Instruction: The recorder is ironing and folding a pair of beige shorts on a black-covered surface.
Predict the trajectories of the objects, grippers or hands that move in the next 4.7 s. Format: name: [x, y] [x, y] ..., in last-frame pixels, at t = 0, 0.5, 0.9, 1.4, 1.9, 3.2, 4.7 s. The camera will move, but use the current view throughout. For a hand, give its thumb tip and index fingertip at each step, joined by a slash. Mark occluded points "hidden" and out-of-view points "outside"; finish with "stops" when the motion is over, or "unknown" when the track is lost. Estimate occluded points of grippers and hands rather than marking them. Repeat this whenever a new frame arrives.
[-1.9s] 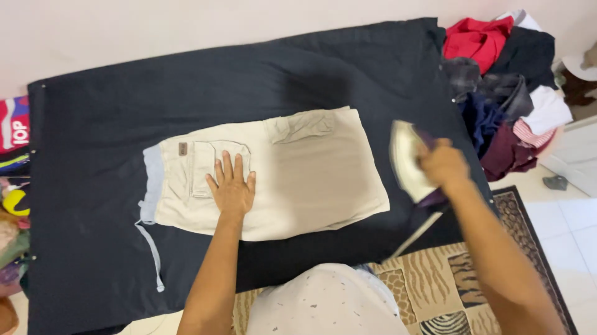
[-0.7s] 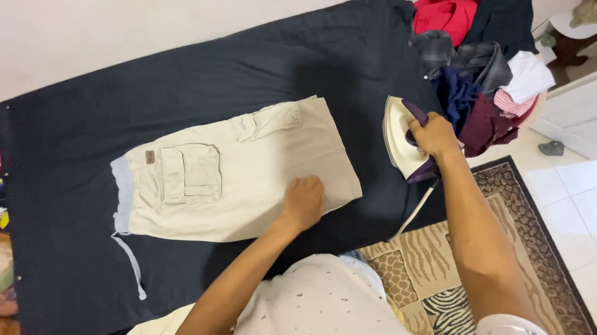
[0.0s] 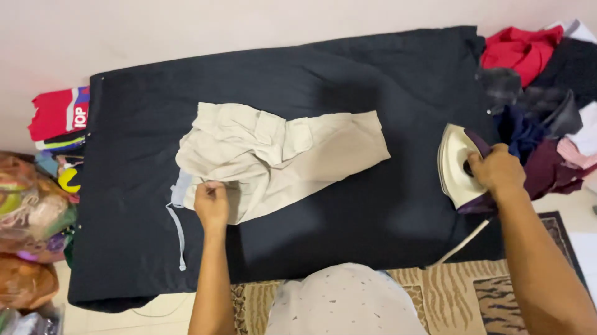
beige cargo shorts: [275, 160] [259, 158] [273, 170] [277, 170] [280, 176] [280, 176] [284, 188]
cream and purple iron: [468, 170] [451, 171] [451, 171] [451, 171] [452, 163] [298, 229] [437, 185]
left hand: [217, 183]/[216, 185] [174, 160]/[167, 162] [180, 191]/[169, 185] [279, 218]/[282, 210] [307, 231]/[303, 213] [271, 216]/[261, 192] [204, 142]/[184, 125]
right hand: [467, 153]/[493, 150] [325, 141]/[308, 129] [374, 218]/[373, 211] [383, 213]/[376, 204] [446, 165]/[472, 146] [292, 211]/[306, 211] [429, 174]/[464, 160]

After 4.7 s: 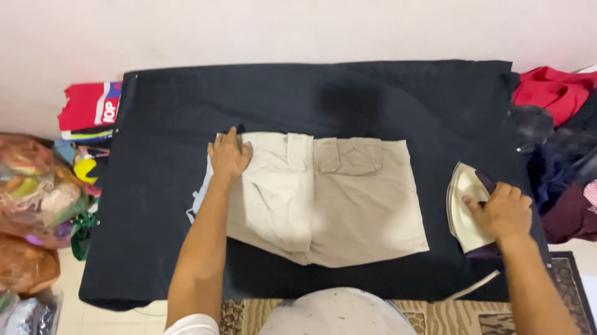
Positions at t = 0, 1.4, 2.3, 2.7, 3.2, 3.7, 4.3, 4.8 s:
beige cargo shorts: [312, 195] [312, 191] [314, 186] [316, 187] [320, 187] [316, 189] [324, 201] [316, 199]
left hand: [245, 143]/[227, 125] [360, 147]/[364, 149] [388, 245]/[391, 236] [376, 240]/[375, 208] [416, 224]/[415, 218] [411, 249]/[415, 239] [269, 165]/[240, 151] [225, 158]/[201, 154]
right hand: [465, 199]/[503, 188] [402, 173]/[379, 170] [403, 150]/[415, 146] [408, 158]/[417, 162] [406, 149]/[412, 152] [422, 144]/[422, 152] [405, 153]/[420, 142] [403, 148]/[409, 140]

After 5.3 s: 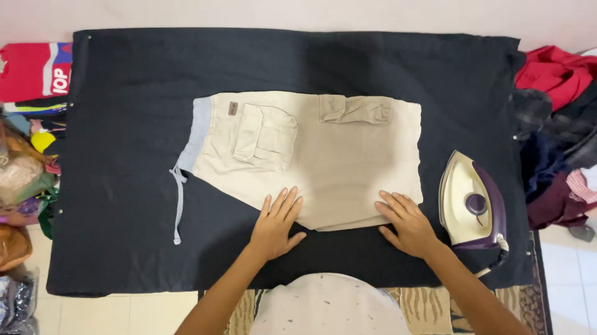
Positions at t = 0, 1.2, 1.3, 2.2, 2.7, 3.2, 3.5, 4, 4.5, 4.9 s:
cream and purple iron: [473, 204] [473, 204] [473, 204] [473, 204] [473, 204] [473, 204] [473, 204] [475, 197] [412, 206] [369, 212]
left hand: [303, 235]/[299, 199] [310, 173]/[300, 172] [314, 172]/[307, 173] [310, 176]/[302, 174] [324, 208]/[319, 180] [219, 207]/[211, 192] [257, 192]/[254, 178] [328, 189]/[326, 183] [327, 185]/[325, 175] [315, 193]/[311, 176]
right hand: [383, 229]/[378, 204] [404, 197]/[406, 192] [410, 203]/[410, 196] [396, 203]/[408, 191] [389, 210]/[391, 194] [392, 202]/[395, 188] [424, 189]/[446, 170] [484, 185]/[492, 170] [418, 198]/[424, 176] [371, 214]/[372, 193]

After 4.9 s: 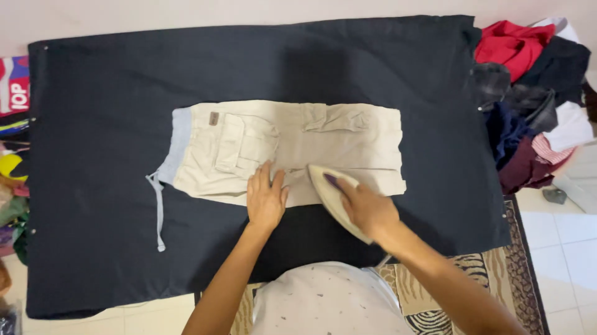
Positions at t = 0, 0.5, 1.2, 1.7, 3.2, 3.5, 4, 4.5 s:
cream and purple iron: [341, 201] [313, 190] [297, 203] [345, 203] [354, 207] stops
left hand: [287, 188]/[281, 171] [270, 191]/[264, 188] [227, 208]/[228, 221] [276, 192]/[273, 185] [283, 175]/[284, 171] [280, 176]/[279, 170] [277, 170]/[277, 166] [259, 179]/[252, 173]
right hand: [342, 201]/[341, 181] [314, 187]/[312, 167] [298, 205]/[288, 189] [343, 204]/[355, 193] [422, 104]/[447, 113] [441, 12]/[447, 25] [372, 176]/[371, 168] [362, 224]/[359, 208]

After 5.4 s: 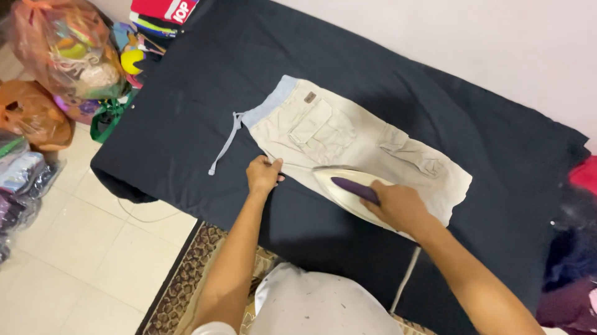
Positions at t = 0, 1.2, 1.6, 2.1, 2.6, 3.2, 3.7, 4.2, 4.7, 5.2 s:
cream and purple iron: [362, 195] [318, 178] [326, 188] [412, 223] [442, 236] [398, 232] [398, 232] [431, 230] [468, 254] [542, 252]
left hand: [280, 159]/[274, 167] [267, 145]/[265, 149] [266, 144]/[264, 146] [266, 145]/[264, 148] [288, 144]/[278, 136] [360, 174]/[365, 165] [360, 171]/[361, 167] [359, 171]/[360, 165] [365, 167]/[371, 158] [449, 222]/[459, 215]
right hand: [362, 199]/[373, 193] [314, 183]/[327, 175] [325, 194]/[338, 188] [416, 222]/[427, 226] [444, 242]/[458, 243] [458, 226]/[458, 221] [453, 217]/[463, 214] [423, 230]/[443, 236] [466, 264]/[486, 267] [531, 237]/[565, 231]

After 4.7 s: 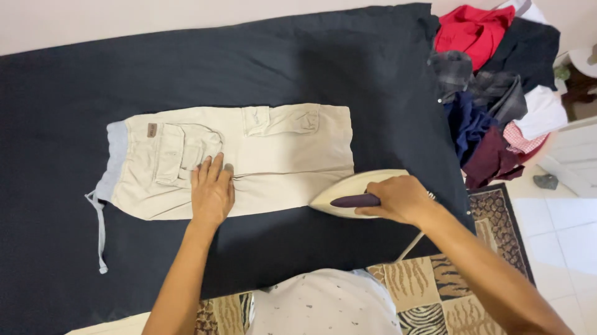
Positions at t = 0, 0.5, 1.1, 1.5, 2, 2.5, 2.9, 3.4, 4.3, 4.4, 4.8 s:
beige cargo shorts: [231, 162] [231, 162] [225, 161] [231, 163] [226, 163] [249, 161] [226, 165] stops
cream and purple iron: [362, 195] [415, 152] [415, 152] [415, 152] [415, 152] [415, 152] [415, 152] [415, 152] [271, 202] [268, 204] [255, 211]
left hand: [230, 180]/[229, 168] [330, 180]/[334, 168] [328, 212]/[324, 211] [333, 227]/[333, 222] [328, 220]/[330, 214] [326, 171]/[319, 154] [232, 188]/[228, 174] [227, 183]/[223, 168] [217, 217]/[205, 199] [215, 217]/[203, 199] [122, 219]/[80, 217]
right hand: [358, 212]/[378, 199] [391, 155]/[408, 136] [348, 192]/[356, 195] [348, 190]/[356, 189] [348, 177]/[349, 181] [363, 176]/[363, 170] [337, 180]/[340, 163] [355, 164]/[363, 145] [255, 205]/[274, 193] [258, 212]/[270, 198] [244, 219]/[259, 202]

